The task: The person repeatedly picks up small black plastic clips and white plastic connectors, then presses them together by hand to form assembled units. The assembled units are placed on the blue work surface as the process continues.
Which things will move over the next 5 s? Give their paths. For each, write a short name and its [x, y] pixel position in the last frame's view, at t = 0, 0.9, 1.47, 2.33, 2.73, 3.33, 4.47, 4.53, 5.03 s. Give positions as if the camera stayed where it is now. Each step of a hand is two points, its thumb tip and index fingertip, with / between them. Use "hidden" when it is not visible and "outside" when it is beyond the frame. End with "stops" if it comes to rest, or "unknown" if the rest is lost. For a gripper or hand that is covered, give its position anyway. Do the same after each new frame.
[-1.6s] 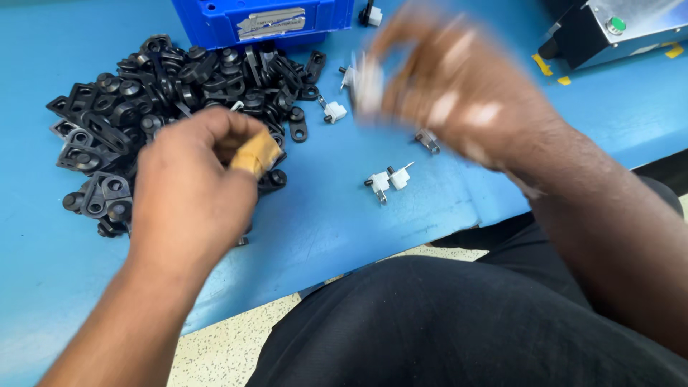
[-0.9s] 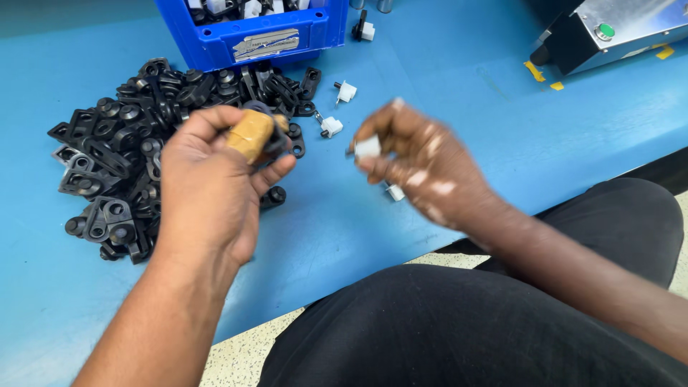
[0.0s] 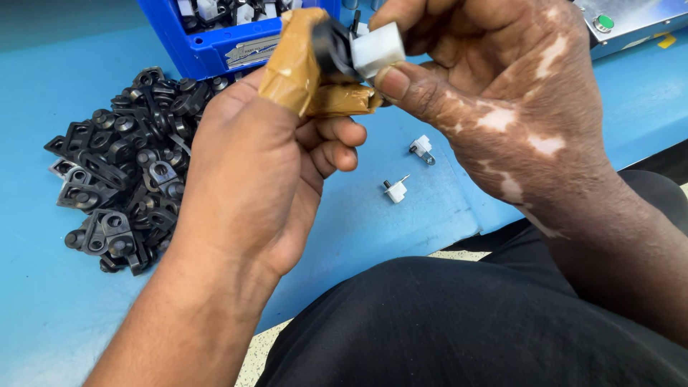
black plastic clip: [333, 52] [367, 68] [382, 52] hidden hidden hidden hidden hidden hidden
white plastic connector: [377, 49] [399, 15] [393, 12] [393, 54] [393, 70] [345, 85] hidden hidden hidden
black plastic clip: hidden hidden hidden hidden hidden hidden [333, 81] [325, 79] [284, 137]
assembled black and white unit: [359, 28] [359, 28] [359, 28] [359, 28] [359, 28] [359, 28] [352, 58] [358, 75] hidden
left hand: [306, 52]/[346, 64] [333, 52]/[336, 22] [344, 40]/outside [328, 99]/[321, 79] [361, 51]/outside [324, 136]/[340, 118] [320, 93]/[336, 70] [322, 100]/[328, 67] [262, 126]/[258, 102]
right hand: [398, 85]/[404, 50] [424, 46]/[424, 54] [440, 25]/[437, 22] [398, 43]/[406, 12] [372, 102]/[426, 31] [394, 194]/[389, 154] [351, 71]/[348, 58] [356, 82]/[358, 76] [325, 59]/[309, 33]

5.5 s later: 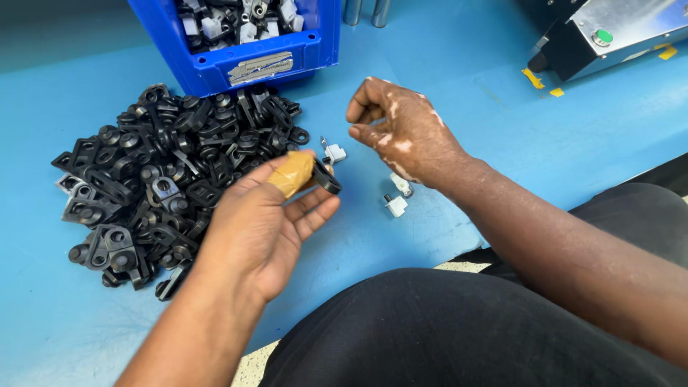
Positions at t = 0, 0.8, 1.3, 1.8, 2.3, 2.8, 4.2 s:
white plastic connector: [397, 205] [391, 130] [382, 102] [380, 51] [416, 38] [472, 28] [445, 73]
black plastic clip: [325, 176] [351, 163] [344, 95] [359, 70] [379, 95] [406, 64] hidden
left hand: [302, 166]/[312, 156] [319, 167]/[336, 138] [322, 117]/[354, 109] [337, 115]/[325, 36] [355, 90]/[355, 66] [362, 40]/[354, 1] [393, 109]/[395, 38]
right hand: [354, 135]/[363, 129] [375, 149]/[364, 127] [389, 119]/[387, 78] [385, 99]/[394, 46] [385, 96]/[396, 32] [428, 60]/[445, 28] [402, 121]/[457, 53]

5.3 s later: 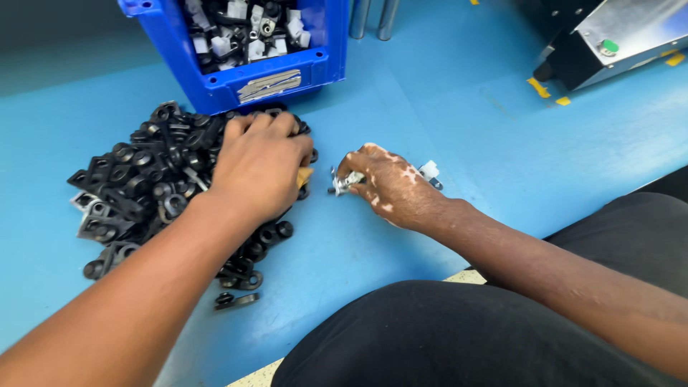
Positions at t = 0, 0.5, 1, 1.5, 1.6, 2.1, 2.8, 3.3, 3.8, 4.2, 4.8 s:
white plastic connector: [429, 170] [429, 160] [420, 119] [407, 126] hidden hidden hidden hidden hidden hidden hidden
black plastic clip: hidden [321, 151] [357, 148] [357, 149] [365, 144] [393, 129] [383, 129] [384, 121] [379, 111] [375, 103] [375, 106]
white plastic connector: [341, 186] [361, 212] stops
white plastic connector: [355, 178] [367, 181] [387, 185] stops
left hand: [294, 173]/[300, 166] [298, 170]/[312, 151] [322, 162]/[327, 144] [339, 142]/[354, 125] [331, 140]/[354, 132] [360, 118]/[345, 91] [356, 134]/[351, 54] [354, 95]/[350, 74] [358, 78]/[366, 18] [339, 113]/[342, 39] [351, 142]/[329, 79]
right hand: [348, 195]/[336, 179] [421, 166]/[412, 157] [406, 140]/[410, 106] [421, 122]/[409, 98] [407, 139]/[395, 95] [411, 91]/[409, 67] [389, 109]/[402, 70] [416, 98]/[432, 52] [414, 100]/[424, 55] [392, 114]/[410, 58] [382, 158]/[410, 110]

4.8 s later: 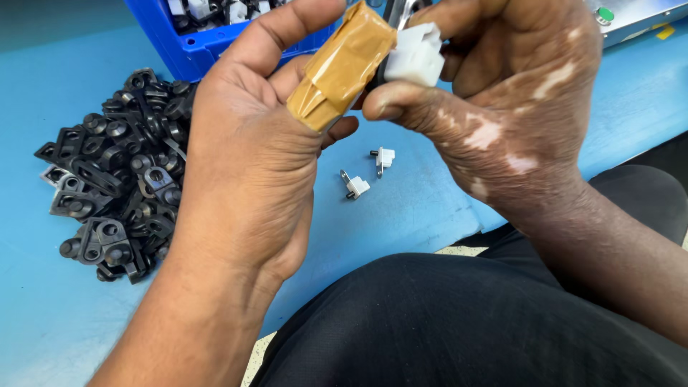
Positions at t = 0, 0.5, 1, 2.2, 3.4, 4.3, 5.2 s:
white plastic connector: [357, 186] [357, 186] [362, 166] [410, 29] hidden [360, 86] hidden
black plastic clip: hidden hidden hidden [414, 100] [355, 45] [332, 88] hidden
white plastic connector: hidden hidden hidden [404, 217] [404, 217] [404, 217] [387, 187]
left hand: [356, 103]/[330, 29] [313, 125]/[296, 105] [295, 157]/[313, 105] [364, 95]/[368, 21] [310, 52]/[317, 33] [309, 113]/[314, 41] [254, 146]/[269, 99]
right hand: [393, 120]/[426, 64] [362, 24]/[386, 27] [366, 185]/[364, 158] [416, 65]/[404, 31] [400, 89]/[423, 46] [340, 130]/[377, 63] [395, 201]/[389, 184]

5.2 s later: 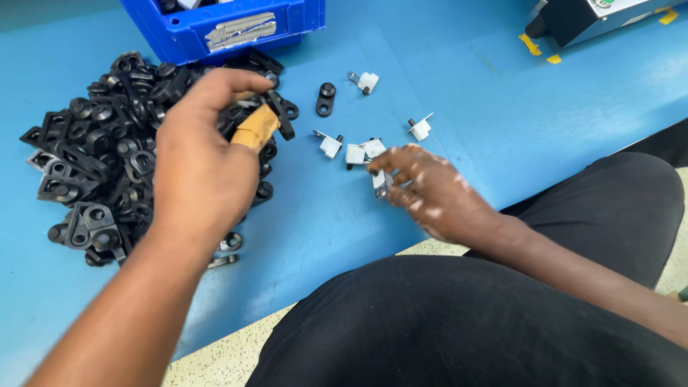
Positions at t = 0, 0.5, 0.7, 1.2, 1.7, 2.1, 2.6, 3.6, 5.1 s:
white plastic connector: [381, 181] [395, 70] [398, 57] [406, 38] [419, 6] [431, 19] [401, 50] [350, 103] hidden
black plastic clip: [279, 113] [364, 97] [360, 82] [400, 97] [411, 55] [400, 95] [421, 40] [359, 51] hidden
left hand: [246, 138]/[262, 90] [325, 104]/[343, 65] [311, 83]/[338, 74] [352, 104]/[360, 42] [359, 94]/[370, 38] outside [381, 37]/[387, 2] [315, 90]/[305, 19] [185, 130]/[197, 101]
right hand: [388, 195]/[382, 178] [382, 95]/[390, 19] [402, 85]/[409, 34] [422, 64]/[424, 23] [423, 8]/[424, 34] [411, 69]/[427, 29] [434, 42]/[438, 44] [324, 137]/[386, 60] [302, 179]/[310, 150]

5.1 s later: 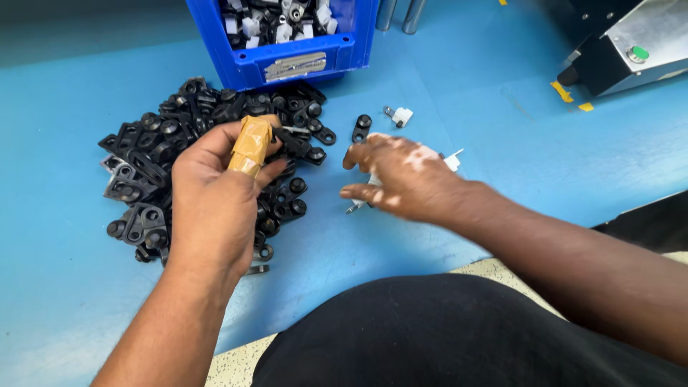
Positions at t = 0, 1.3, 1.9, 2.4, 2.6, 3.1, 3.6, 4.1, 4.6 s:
white plastic connector: hidden [432, 41] [468, 40] [480, 32] [395, 57] [348, 80] hidden hidden hidden
black plastic clip: [271, 134] [410, 61] [423, 85] [401, 34] [367, 73] hidden hidden hidden hidden
white plastic connector: [451, 162] [451, 162] [451, 162] [451, 162] [451, 162] [451, 162] [451, 162] [401, 110] [385, 116]
left hand: [263, 147]/[275, 124] [394, 102]/[391, 49] [422, 50]/[413, 6] [359, 78]/[360, 16] [347, 49]/outside [308, 110]/[305, 30] [315, 162]/[315, 136] [334, 130]/[347, 118] [339, 105]/[354, 105]
right hand: [349, 195]/[355, 170] [446, 60]/[440, 26] [444, 87]/[455, 50] [413, 53]/[419, 38] [390, 79]/[398, 38] [333, 125]/[351, 81] [385, 97]/[400, 60] [391, 142]/[395, 110] [381, 134]/[390, 110]

